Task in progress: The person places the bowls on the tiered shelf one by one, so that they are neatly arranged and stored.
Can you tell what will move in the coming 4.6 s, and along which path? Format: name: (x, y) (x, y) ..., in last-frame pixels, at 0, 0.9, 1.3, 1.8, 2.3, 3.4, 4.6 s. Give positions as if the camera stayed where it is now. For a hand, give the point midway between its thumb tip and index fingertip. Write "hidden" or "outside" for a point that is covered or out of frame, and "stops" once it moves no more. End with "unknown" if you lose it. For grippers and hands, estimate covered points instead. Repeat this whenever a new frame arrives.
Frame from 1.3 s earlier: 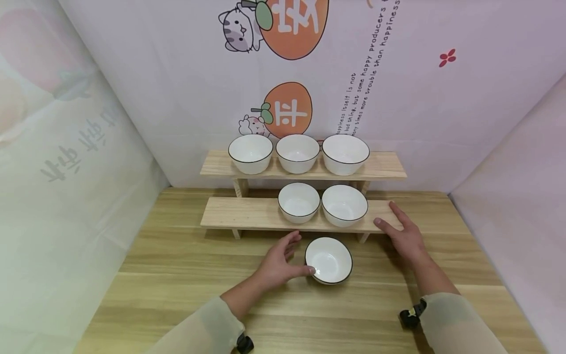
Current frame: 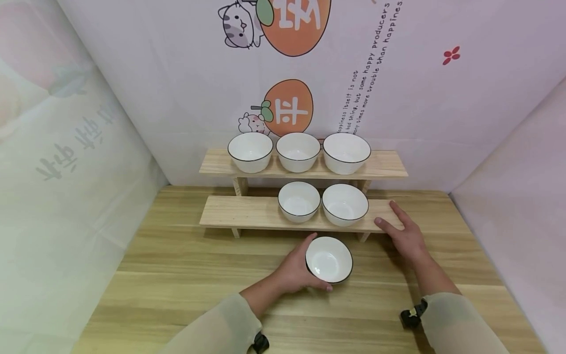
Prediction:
white bowl with black rim: (329, 261) (328, 262) (323, 259) (311, 256) (294, 249) (266, 235) (248, 207)
left hand: (329, 258) (328, 260) (324, 258) (312, 256) (297, 250) (270, 236) (251, 207)

